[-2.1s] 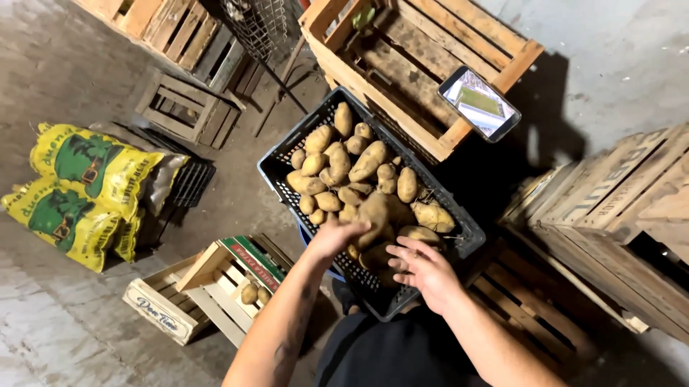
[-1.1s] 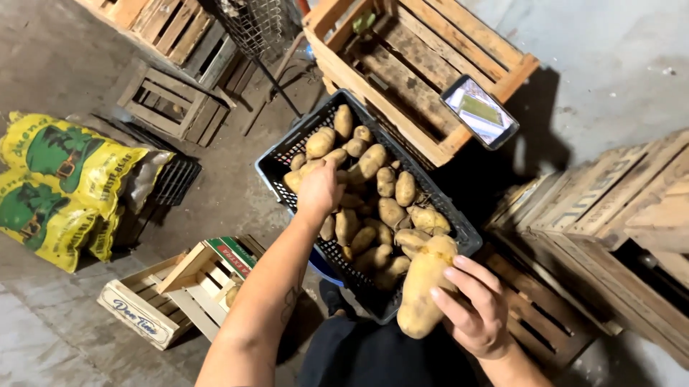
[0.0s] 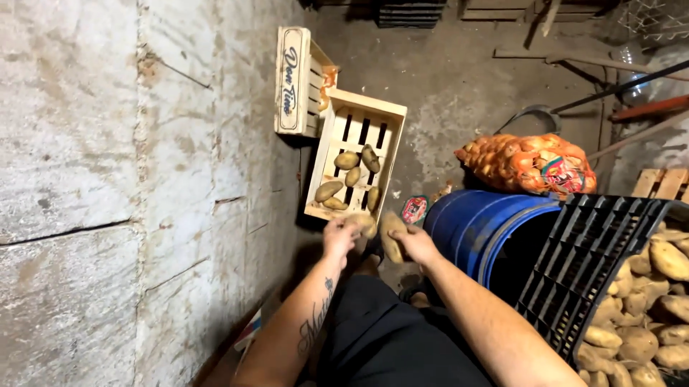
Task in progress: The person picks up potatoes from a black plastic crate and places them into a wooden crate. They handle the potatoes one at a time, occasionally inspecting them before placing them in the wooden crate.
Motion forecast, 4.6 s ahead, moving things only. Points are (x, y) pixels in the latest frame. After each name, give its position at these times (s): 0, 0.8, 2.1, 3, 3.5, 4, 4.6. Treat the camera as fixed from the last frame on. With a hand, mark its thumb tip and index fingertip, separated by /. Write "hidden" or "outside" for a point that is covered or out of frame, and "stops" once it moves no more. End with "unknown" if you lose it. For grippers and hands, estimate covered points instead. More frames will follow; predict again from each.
oval yellow potato: hidden hidden outside (585, 353) (402, 242) hidden hidden
pale yellow potato: outside outside outside (656, 298) (381, 247) hidden hidden
left hand: (362, 222)/(349, 218) (351, 231)/(340, 230) outside (669, 288)/(662, 278) (379, 237)/(375, 236) (339, 228)/(328, 215) (628, 310)/(642, 296)
right hand: (383, 235)/(389, 231) (556, 354)/(565, 334) outside (597, 364)/(587, 339) (396, 251)/(401, 237) (446, 276)/(446, 260) outside

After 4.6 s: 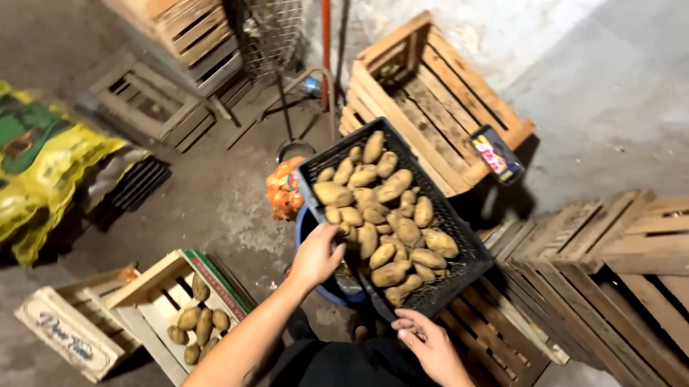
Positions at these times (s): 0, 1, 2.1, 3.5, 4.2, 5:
large yellow potato: hidden (429, 257) (457, 266) (216, 353) hidden hidden
long pale potato: (333, 193) (333, 193) (334, 198) (216, 371) hidden hidden
left hand: (343, 247)/(342, 231) (404, 254)/(400, 254) (331, 197)/(322, 191) (218, 371)/(220, 380) outside (379, 245)/(392, 217)
right hand: (401, 332)/(396, 313) (427, 259)/(432, 243) (478, 259)/(454, 245) (196, 368)/(210, 346) (314, 331)/(312, 312) (474, 317)/(463, 293)

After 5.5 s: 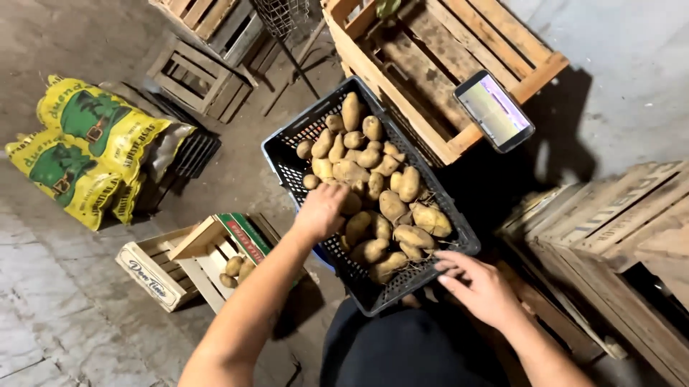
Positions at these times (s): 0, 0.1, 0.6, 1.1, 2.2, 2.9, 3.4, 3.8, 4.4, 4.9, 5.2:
oblong brown potato: hidden hidden (389, 255) (436, 273) (262, 305) (195, 326) hidden hidden hidden hidden hidden
long tan potato: (350, 172) (350, 172) (350, 172) (354, 163) (239, 309) hidden hidden hidden hidden hidden hidden
large tapered potato: (431, 219) (431, 219) (431, 219) (431, 219) (431, 219) (431, 219) (431, 219) (431, 219) (417, 215) (405, 212) (387, 209)
plump tan potato: hidden hidden hidden hidden hidden hidden hidden hidden hidden (376, 243) (348, 241)
left hand: (336, 217)/(348, 186) (348, 208)/(345, 198) (370, 222)/(370, 206) (361, 170)/(360, 176) (246, 318)/(252, 305) outside (219, 367)/(222, 364) (231, 303)/(236, 299) (373, 253)/(374, 239) (383, 262)/(369, 231) (356, 249)/(340, 225)
right hand: (444, 281)/(435, 253) (421, 279)/(410, 251) (392, 274)/(399, 239) (436, 289)/(436, 263) (265, 316)/(258, 290) (200, 324)/(210, 309) (273, 301)/(278, 287) (337, 302)/(335, 285) (396, 218)/(395, 200) (407, 230)/(403, 202) (397, 222)/(404, 212)

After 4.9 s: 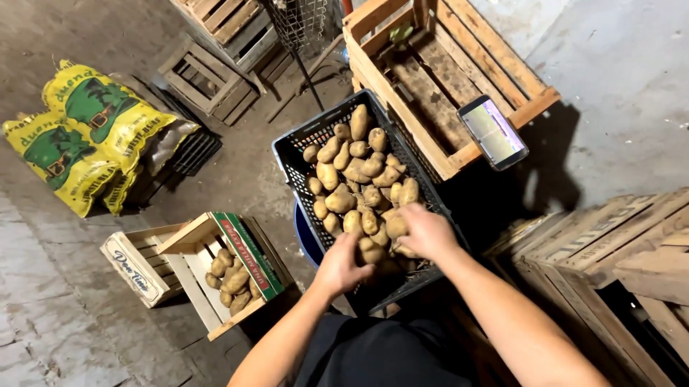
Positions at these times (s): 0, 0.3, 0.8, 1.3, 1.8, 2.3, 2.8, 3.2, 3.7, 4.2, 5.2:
large tapered potato: (398, 226) (381, 221) (308, 247) (221, 302) hidden hidden hidden hidden hidden hidden hidden
plump tan potato: (369, 250) (344, 244) (248, 275) (164, 339) hidden hidden hidden hidden hidden hidden hidden
lumpy brown potato: hidden hidden hidden hidden hidden hidden hidden (373, 269) (226, 306) (194, 331) hidden
knobbly tan potato: hidden hidden hidden hidden hidden (411, 228) (417, 227) (427, 235) (270, 273) hidden hidden
left hand: (375, 269)/(363, 238) (351, 253)/(337, 229) (253, 286)/(241, 267) (174, 340)/(143, 346) (221, 368)/(204, 373) (310, 254)/(312, 235) (403, 251)/(403, 254) (366, 283)/(369, 274) (216, 326)/(237, 286) (192, 329)/(197, 331) (232, 313)/(222, 306)
right hand: (399, 241)/(397, 215) (391, 233)/(398, 224) (302, 263)/(314, 249) (215, 310)/(232, 289) (284, 321)/(282, 305) (405, 239)/(418, 223) (423, 242)/(427, 202) (427, 253)/(432, 225) (267, 292)/(270, 268) (248, 327)/(247, 291) (355, 234)/(363, 216)

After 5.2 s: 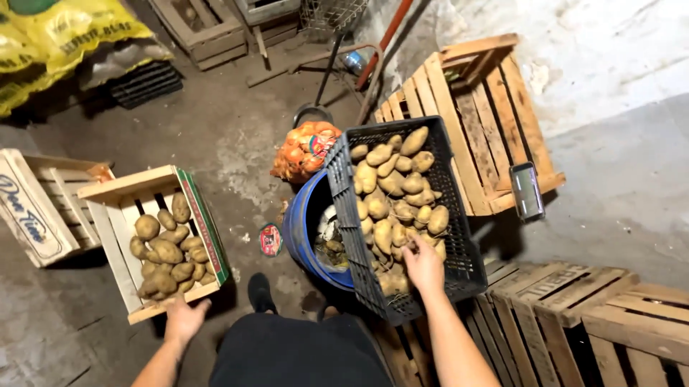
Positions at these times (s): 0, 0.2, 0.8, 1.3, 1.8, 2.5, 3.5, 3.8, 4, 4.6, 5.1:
slim yellow potato: (382, 235) (382, 235) (390, 236) (399, 237) (266, 318) hidden hidden hidden hidden hidden hidden
long yellow potato: hidden hidden hidden hidden (387, 236) (336, 245) hidden hidden hidden hidden hidden
smooth oval potato: (365, 177) (365, 177) (365, 177) (365, 177) (365, 177) (365, 177) (365, 177) (362, 174) (378, 192) (435, 254) (456, 299)
dirt-patched potato: hidden hidden hidden hidden hidden hidden hidden hidden hidden (480, 224) (441, 218)
left hand: (208, 299)/(190, 288) (238, 304)/(223, 289) (390, 215)/(388, 211) (406, 248)/(401, 231) (267, 325)/(269, 325) (207, 306)/(205, 294) (304, 228)/(305, 216) (388, 196)/(376, 180) (370, 180)/(366, 178) (470, 256)/(453, 251) (451, 236)/(437, 223)
right hand: (404, 249)/(411, 234) (396, 235)/(410, 233) (482, 281)/(471, 268) (467, 286)/(475, 268) (394, 265)/(393, 233) (346, 250)/(349, 234) (364, 321)/(361, 305) (413, 337)/(409, 319) (440, 343)/(436, 323) (463, 278)/(448, 267) (476, 298)/(475, 283)

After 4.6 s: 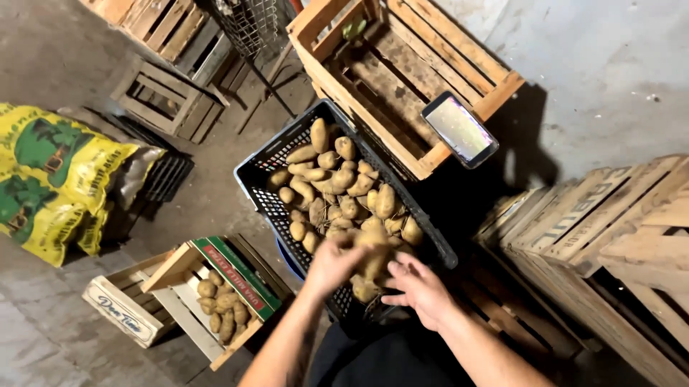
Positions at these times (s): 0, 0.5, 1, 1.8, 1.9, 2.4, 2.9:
smooth oval potato: (371, 245) (424, 280) (333, 295) (174, 357) (175, 356) hidden hidden
dirt-patched potato: (384, 201) (371, 201) (255, 329) outside outside (186, 364) hidden
left hand: (372, 247)/(369, 241) (388, 215)/(375, 205) (240, 348)/(282, 303) outside/(152, 386) outside/(157, 382) (185, 379)/(195, 356) (206, 356)/(200, 347)
right hand: (390, 268)/(384, 255) (417, 283)/(424, 261) (307, 309)/(312, 287) outside outside (129, 381)/(94, 352) (267, 341)/(271, 287)

